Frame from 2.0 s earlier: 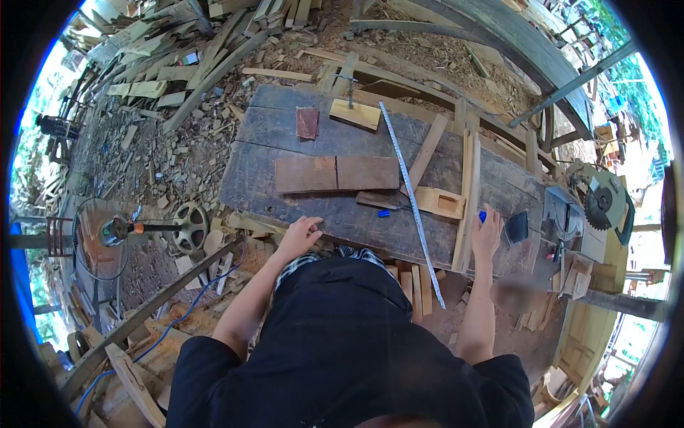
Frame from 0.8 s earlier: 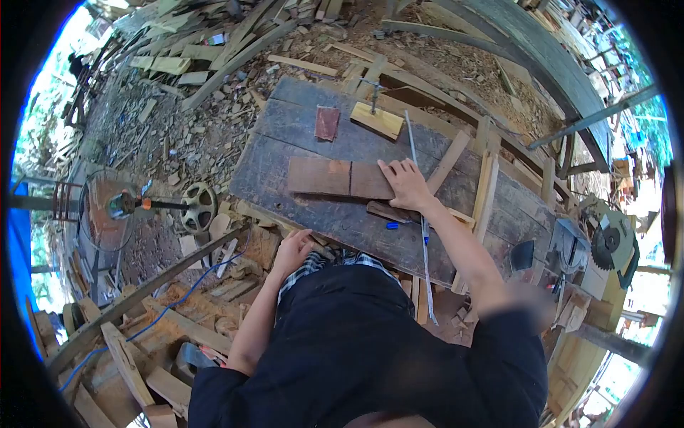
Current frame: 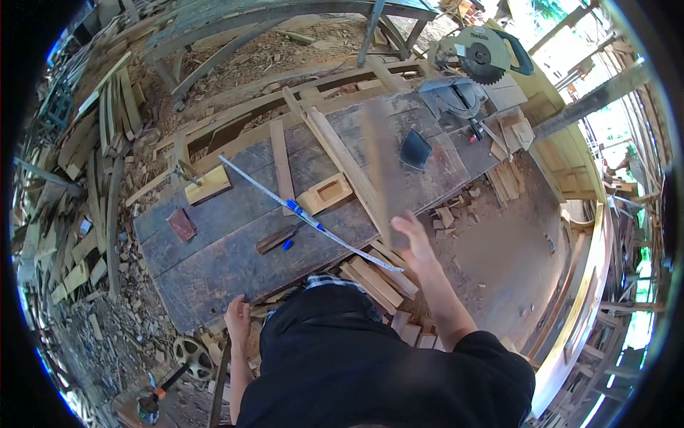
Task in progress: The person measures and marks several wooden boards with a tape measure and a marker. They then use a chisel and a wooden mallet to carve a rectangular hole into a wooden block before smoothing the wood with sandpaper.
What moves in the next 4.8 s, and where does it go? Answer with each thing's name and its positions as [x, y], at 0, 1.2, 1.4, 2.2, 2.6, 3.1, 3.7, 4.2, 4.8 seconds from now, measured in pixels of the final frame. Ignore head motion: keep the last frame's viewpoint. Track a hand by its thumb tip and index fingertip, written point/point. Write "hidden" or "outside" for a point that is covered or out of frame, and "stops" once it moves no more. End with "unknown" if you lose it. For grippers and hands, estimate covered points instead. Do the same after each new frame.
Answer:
blue marker pen: [305, 215] [305, 215] [305, 215] [289, 206] [297, 198] [289, 185] [233, 249] [222, 315] [196, 349]
small blue marker cap: [287, 245] [287, 245] [287, 245] [287, 245] [291, 241] [275, 246] [234, 278] [212, 325] [186, 351]
wide brown board with marked line: [385, 171] [445, 167] stops
black sandpaper sheet: [416, 150] [400, 127] [322, 126] [254, 215] stops
long measuring tape strip: [305, 215] [305, 215] [305, 215] [305, 215] [290, 192] [282, 184] [288, 207] stops
left hand: [246, 304]/[242, 295] [249, 296]/[244, 290] [249, 294]/[244, 291] [255, 281]/[253, 279] [294, 247]/[285, 243] [278, 251]/[270, 245] [241, 283]/[230, 276] [213, 329]/[212, 320] [184, 353]/[184, 343]
right hand: [394, 220]/[395, 208] [398, 147]/[395, 139] [339, 163]/[327, 148] [297, 212]/[291, 198] [300, 206]/[301, 196] [288, 186]/[290, 176] [237, 236]/[237, 228] [239, 309]/[231, 299] [219, 336]/[203, 330]

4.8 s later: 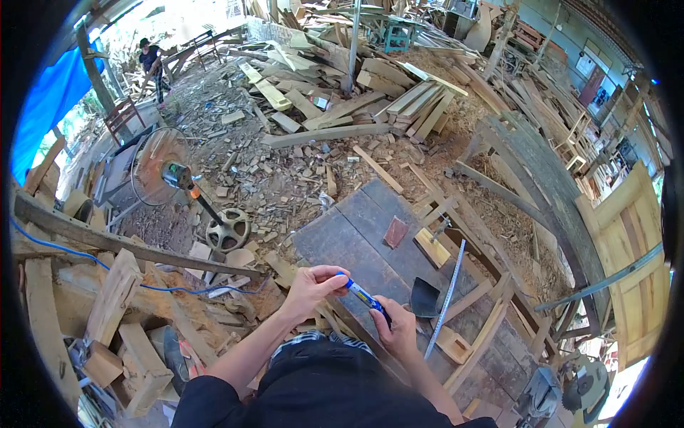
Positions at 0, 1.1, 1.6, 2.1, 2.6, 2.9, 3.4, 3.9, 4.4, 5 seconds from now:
blue marker pen: [363, 295] [373, 298] [420, 318] [424, 317] [415, 310] [436, 314] [490, 427] outside hidden hidden
small blue marker cap: [344, 279] [365, 269] [413, 283] [411, 279] [406, 281] [433, 292] hidden hidden hidden hidden
left hand: [342, 277]/[347, 274] [361, 266]/[372, 267] [413, 282]/[418, 284] [414, 276]/[418, 279] [405, 281]/[411, 285] [403, 291]/[408, 287] [386, 294]/[389, 289] [379, 302]/[383, 298] [374, 302]/[379, 300] [340, 311]/[336, 286]
right hand: [370, 311]/[374, 296] [365, 312]/[376, 314] [401, 332]/[414, 330] [417, 329]/[416, 323] [410, 322]/[395, 316] [414, 329]/[418, 325] [494, 427]/[491, 423] [481, 390]/[481, 387] [421, 350]/[423, 345] [415, 304]/[416, 296]

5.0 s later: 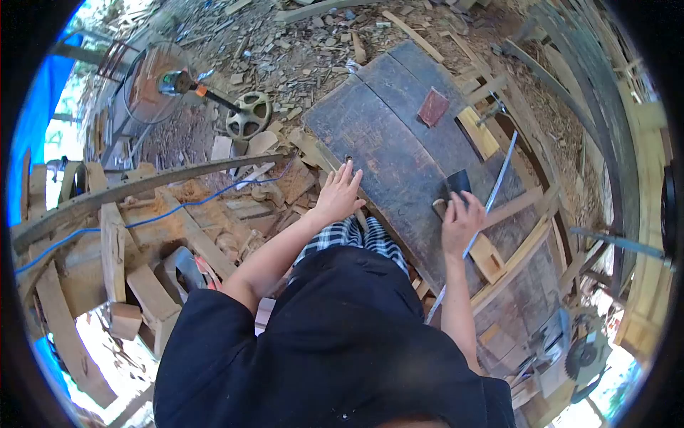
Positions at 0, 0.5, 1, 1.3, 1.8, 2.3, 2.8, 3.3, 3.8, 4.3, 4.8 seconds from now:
left hand: [363, 203]/[358, 172] [374, 207]/[354, 171] [365, 210]/[356, 172] [351, 191]/[350, 170] [338, 92]/[334, 77] [362, 84]/[355, 70] [363, 88]/[357, 70] [353, 77]/[350, 88] [357, 75]/[349, 86] [359, 78]/[349, 86] [358, 81]/[347, 85]
right hand: [451, 204]/[455, 194] [397, 190]/[396, 174] [387, 189]/[389, 170] [379, 160]/[386, 142] [373, 118]/[384, 105] [372, 118]/[387, 107] unknown

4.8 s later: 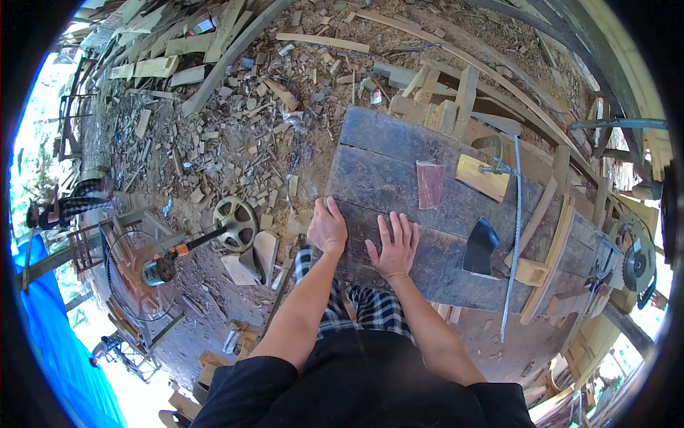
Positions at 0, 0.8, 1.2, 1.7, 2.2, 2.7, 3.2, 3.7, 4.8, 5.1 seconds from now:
black sandpaper sheet: [481, 247] [481, 247] [481, 247] [483, 244] [449, 249] stops
wooden block with rectangular hole: [531, 272] [531, 272] [531, 272] [531, 272] [531, 272] [536, 267] [482, 258] [373, 234] stops
long wooden mallet stick: [553, 261] [553, 261] [553, 261] [553, 261] [553, 261] [553, 261] [553, 261] [553, 261] [509, 297] [404, 255]
left hand: [331, 199]/[320, 202] [335, 196]/[324, 199] [327, 200]/[324, 194] [348, 150]/[348, 127] [420, 144]/[425, 125] [419, 143]/[427, 125] [420, 144]/[427, 125] [419, 145]/[426, 125] [421, 147]/[428, 125] [388, 227]/[410, 201]
right hand: [369, 240]/[381, 217] [378, 236]/[386, 218] [382, 233]/[391, 220] [465, 274]/[480, 261] [453, 269]/[462, 264] [523, 255]/[537, 269] [461, 265]/[481, 267] [455, 259]/[467, 259] [460, 303]/[474, 308] [357, 283]/[384, 291]

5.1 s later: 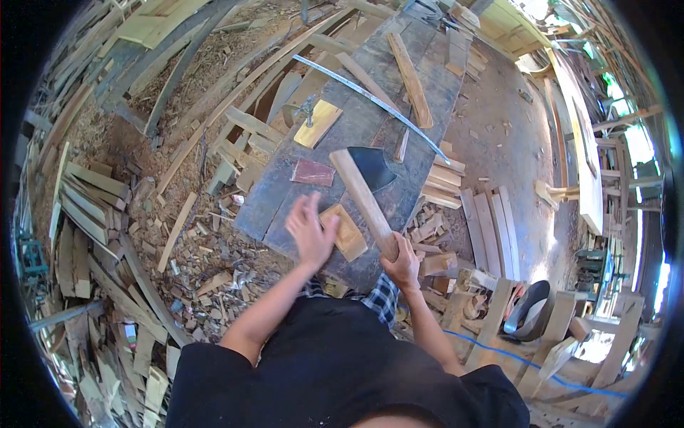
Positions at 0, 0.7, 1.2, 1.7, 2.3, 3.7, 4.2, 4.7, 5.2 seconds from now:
wooden block with rectangular hole: [345, 233] [326, 235] [328, 232] [328, 228] [336, 224] [312, 236] stops
long wooden mallet stick: [366, 208] [353, 201] [356, 199] [361, 210] [361, 210] [354, 198] [365, 212] [375, 216] [387, 186]
wood-handled chisel: [402, 143] [402, 143] [402, 143] [402, 141] [424, 217] [285, 208] [289, 223] [310, 200] [323, 198]
left hand: [335, 217]/[315, 195] [319, 226]/[327, 206] [330, 253]/[316, 218] [334, 249]/[313, 215] [351, 248]/[334, 207] [295, 196]/[294, 195] [312, 227]/[301, 217] [338, 200]/[331, 200] [348, 201]/[340, 201]
right hand: [384, 255]/[396, 232] [374, 247]/[383, 222] [370, 236]/[380, 218] [392, 150]/[404, 146] [444, 225]/[438, 218] [365, 236]/[373, 215] [374, 240]/[380, 217] [380, 256]/[395, 230] [386, 244]/[404, 209]

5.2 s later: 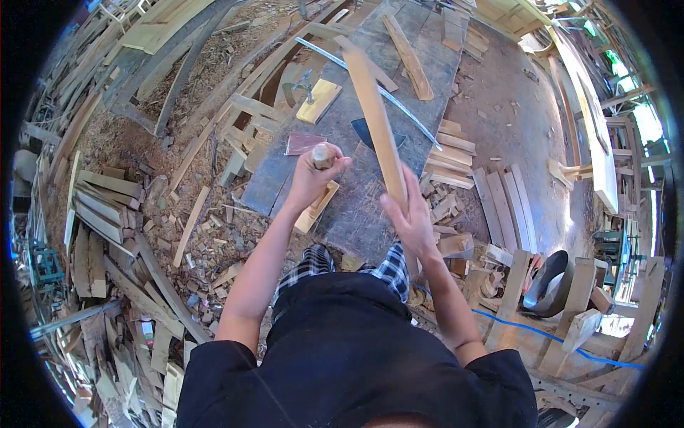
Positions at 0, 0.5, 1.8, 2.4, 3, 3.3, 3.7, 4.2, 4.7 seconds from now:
long wooden mallet stick: [382, 139] [347, 114] [361, 156] [373, 165] [365, 154] [376, 162] [380, 156] [387, 182] [405, 184]
wood-handled chisel: [322, 159] [349, 165] [313, 151] [311, 153] [308, 155] [300, 153] [317, 155] [321, 179] [320, 183]
left hand: [347, 162]/[339, 162] [364, 175]/[364, 161] [333, 142]/[331, 148] [346, 168]/[336, 147] [327, 146]/[324, 143] [314, 136]/[310, 150] [336, 148]/[328, 145] [338, 175]/[331, 161] [334, 172]/[326, 184]
right hand: [385, 197]/[402, 162] [372, 191]/[391, 139] [372, 218]/[392, 183] [367, 212]/[392, 155] [373, 213]/[392, 169] [384, 215]/[405, 179] [387, 214]/[411, 177] [376, 223]/[398, 178] [383, 185]/[405, 168]

